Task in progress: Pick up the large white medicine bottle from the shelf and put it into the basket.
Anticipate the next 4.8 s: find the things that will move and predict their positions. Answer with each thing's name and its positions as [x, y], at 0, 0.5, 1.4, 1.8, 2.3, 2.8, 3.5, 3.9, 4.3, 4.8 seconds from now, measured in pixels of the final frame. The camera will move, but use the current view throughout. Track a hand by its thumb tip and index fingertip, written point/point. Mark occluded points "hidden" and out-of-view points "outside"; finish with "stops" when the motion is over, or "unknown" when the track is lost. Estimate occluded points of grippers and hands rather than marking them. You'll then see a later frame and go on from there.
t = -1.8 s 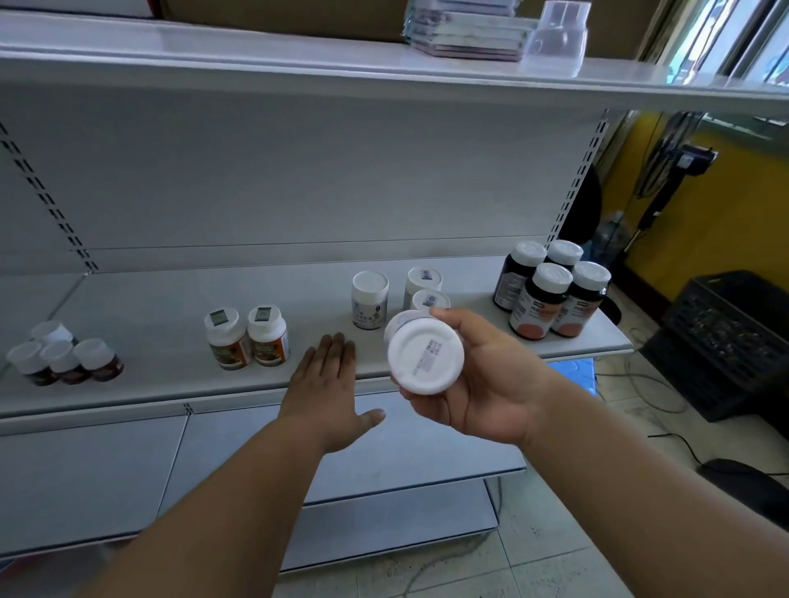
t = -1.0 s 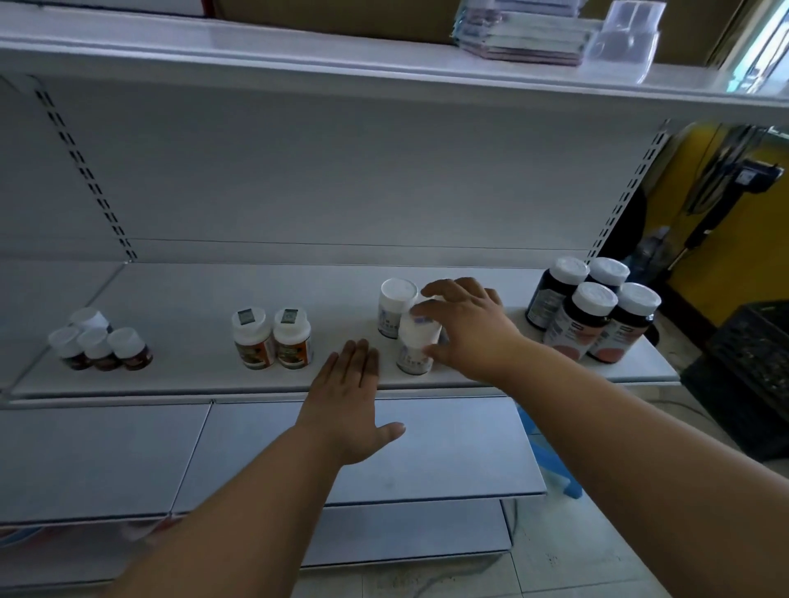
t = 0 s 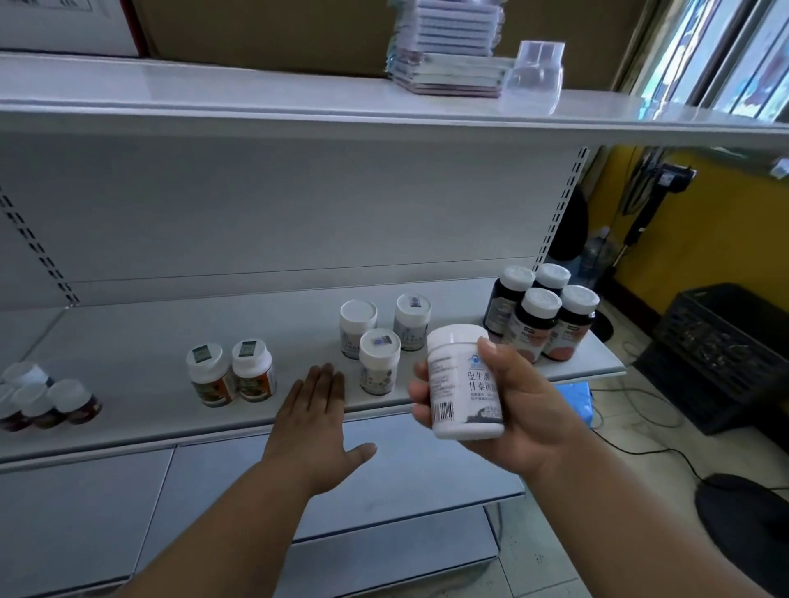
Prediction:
white medicine bottle with cap sticker: [464, 382] [459, 395] [410, 402] [429, 404] [413, 390] [421, 400] [416, 353] stops
white medicine bottle with cap sticker: [412, 321] [412, 321] [412, 321] [412, 321] [412, 321] [412, 321] [412, 321] [411, 310] [422, 268] [456, 325]
right hand: [473, 352]/[417, 356] [473, 339]/[392, 360] [432, 369]/[373, 373] [441, 372]/[395, 365] [396, 415]/[419, 346] [423, 340]/[398, 377] [406, 356]/[414, 315] [416, 321]/[393, 297] [424, 280]/[429, 242] [462, 290]/[401, 311]

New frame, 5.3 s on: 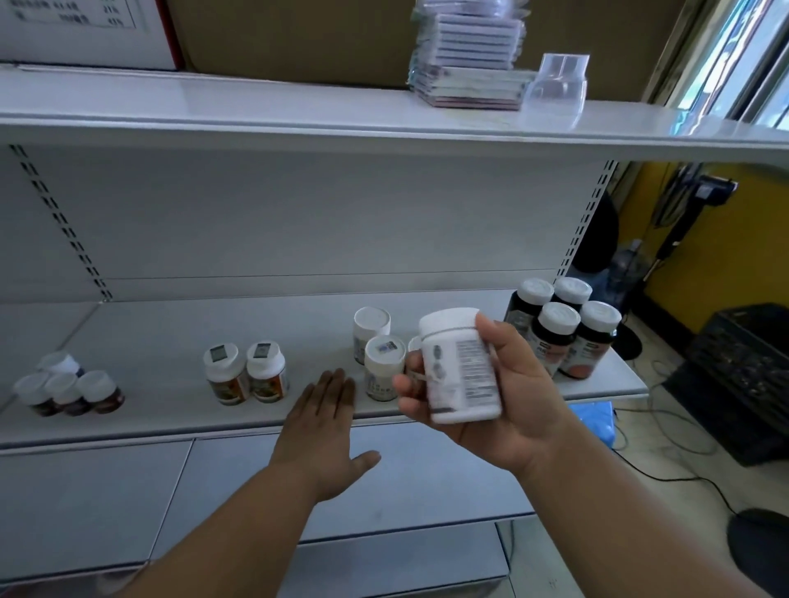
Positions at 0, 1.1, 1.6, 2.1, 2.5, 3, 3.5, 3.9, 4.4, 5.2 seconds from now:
white medicine bottle with cap sticker: [459, 366] [439, 400] [430, 378] [441, 331] [422, 307] [408, 321] [415, 328] stops
white medicine bottle with plain cap: [370, 332] [370, 332] [370, 332] [370, 332] [370, 332] [370, 332] [369, 330] [354, 312] [430, 386] [427, 404]
right hand: [461, 319]/[401, 344] [454, 353]/[404, 358] [416, 395]/[445, 342] [446, 289]/[424, 310] [423, 313]/[422, 287] [403, 322]/[403, 300] [385, 335]/[349, 310] [375, 302]/[365, 272] [428, 353]/[380, 361] [435, 370]/[388, 374]

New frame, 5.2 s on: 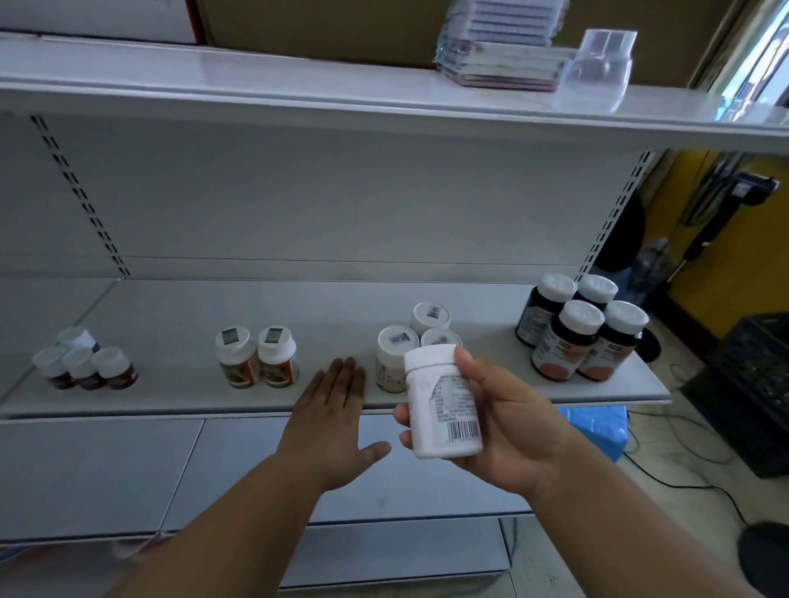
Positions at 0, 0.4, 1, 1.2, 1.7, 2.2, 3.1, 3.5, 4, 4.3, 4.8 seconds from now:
white medicine bottle with plain cap: [441, 401] [453, 396] [437, 402] [442, 411] [427, 412] [354, 365] outside outside outside outside outside
left hand: [393, 431]/[360, 356] [393, 432]/[361, 358] [394, 436]/[360, 359] [391, 432]/[361, 358] [395, 437]/[363, 359] [375, 437]/[351, 398] outside outside outside outside outside
right hand: [452, 367]/[401, 367] [453, 377]/[405, 372] [439, 366]/[393, 374] [442, 396]/[406, 371] [414, 448]/[415, 361] [343, 337]/[313, 384] outside outside outside outside outside

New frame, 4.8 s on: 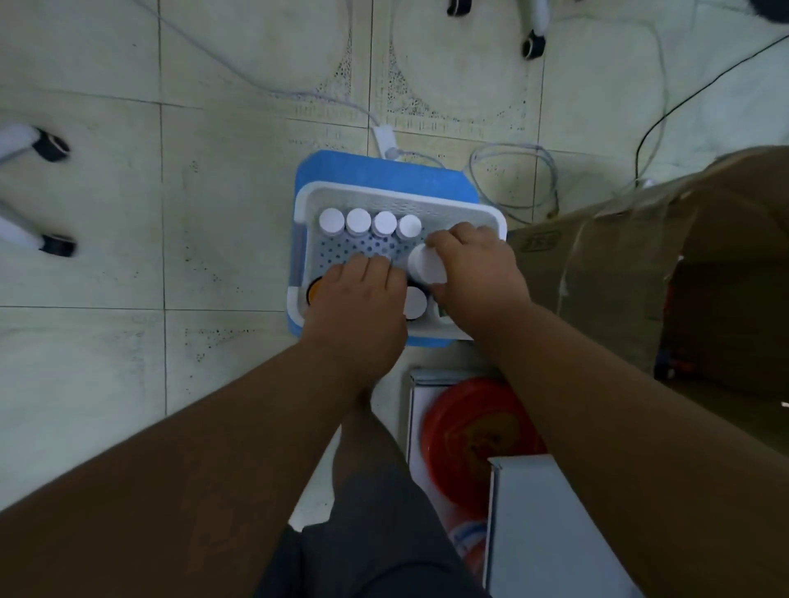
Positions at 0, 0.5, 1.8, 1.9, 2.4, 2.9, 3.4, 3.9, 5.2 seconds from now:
left hand: [398, 309]/[391, 287] [383, 344]/[374, 313] unknown
right hand: [431, 275]/[433, 233] [438, 343]/[450, 276] unknown

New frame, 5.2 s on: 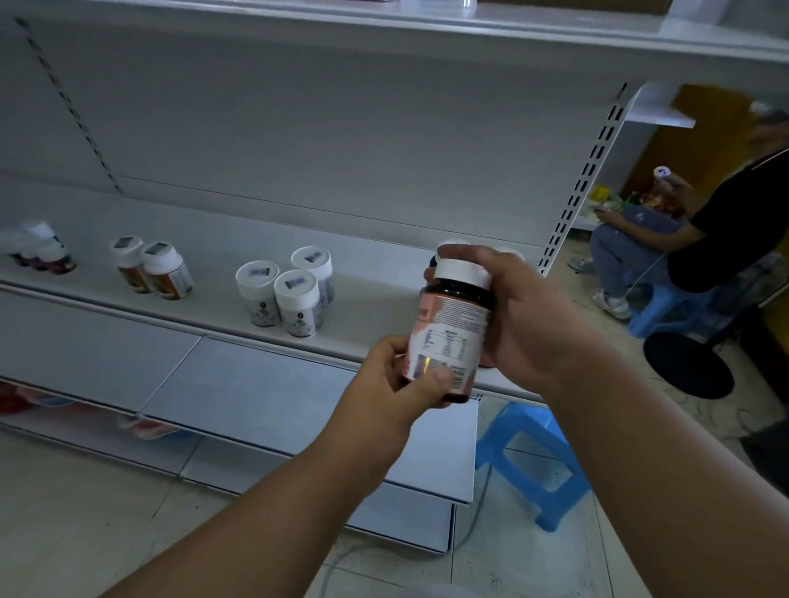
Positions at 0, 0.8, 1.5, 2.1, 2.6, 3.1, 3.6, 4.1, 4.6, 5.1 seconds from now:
dark bottle with pink label and white cap: [449, 330] [444, 329] [450, 299] [468, 353] [442, 308] stops
dark bottle with pink label and white cap: [486, 337] [486, 337] [486, 337] [486, 337] [486, 337] [486, 337] [492, 326] [490, 341] [460, 343] [454, 326]
left hand: [459, 376]/[433, 347] [424, 360]/[443, 351] [435, 322]/[436, 254] [469, 330]/[485, 380] [447, 349]/[430, 308] [442, 380]/[410, 322] [438, 398]/[411, 326] [464, 423]/[445, 352] [455, 419]/[450, 373] [461, 392]/[445, 347]
right hand: [465, 259]/[440, 260] [450, 258]/[446, 270] [434, 344]/[459, 264] [461, 268]/[451, 307] [442, 276]/[439, 252] [441, 305]/[458, 280] [488, 314]/[494, 282] [506, 287]/[499, 269] [489, 283]/[465, 268] [473, 266]/[456, 263]

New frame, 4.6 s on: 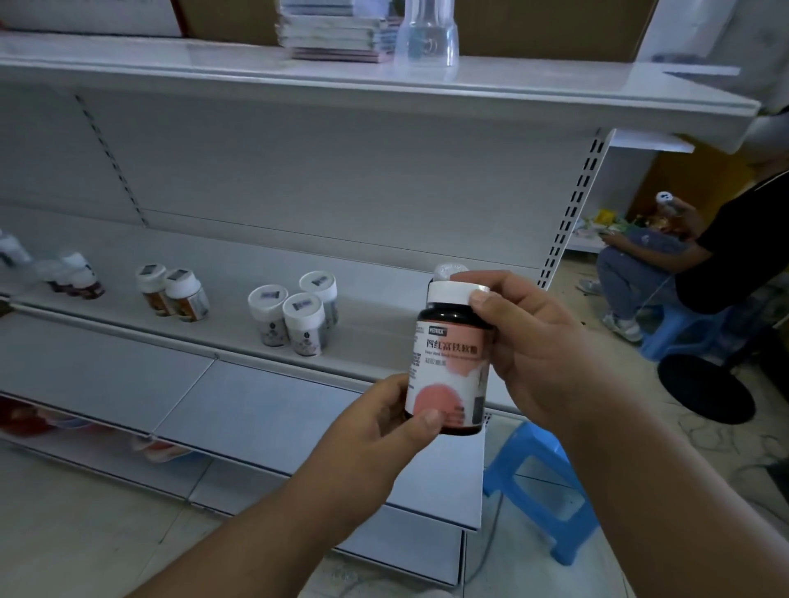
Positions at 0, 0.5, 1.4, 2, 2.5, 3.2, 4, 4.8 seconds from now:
dark bottle with pink label and white cap: [450, 358] [444, 340] [433, 337] [415, 319] [466, 351] [505, 338] [476, 350] [476, 350]
dark bottle with pink label and white cap: [449, 273] [449, 273] [449, 273] [449, 273] [449, 273] [449, 273] [440, 288] [416, 257]
left hand: [442, 426]/[441, 386] [446, 399]/[436, 362] [412, 383]/[433, 371] [434, 319]/[424, 265] [474, 357]/[472, 391] [480, 391]/[465, 351] [435, 394]/[414, 335] [435, 398]/[413, 337]
right hand: [471, 302]/[452, 288] [456, 286]/[444, 284] [451, 285]/[444, 302] [407, 351]/[433, 280] [451, 269]/[449, 313] [503, 337]/[510, 294] [440, 274]/[452, 250] [438, 219]/[448, 197]

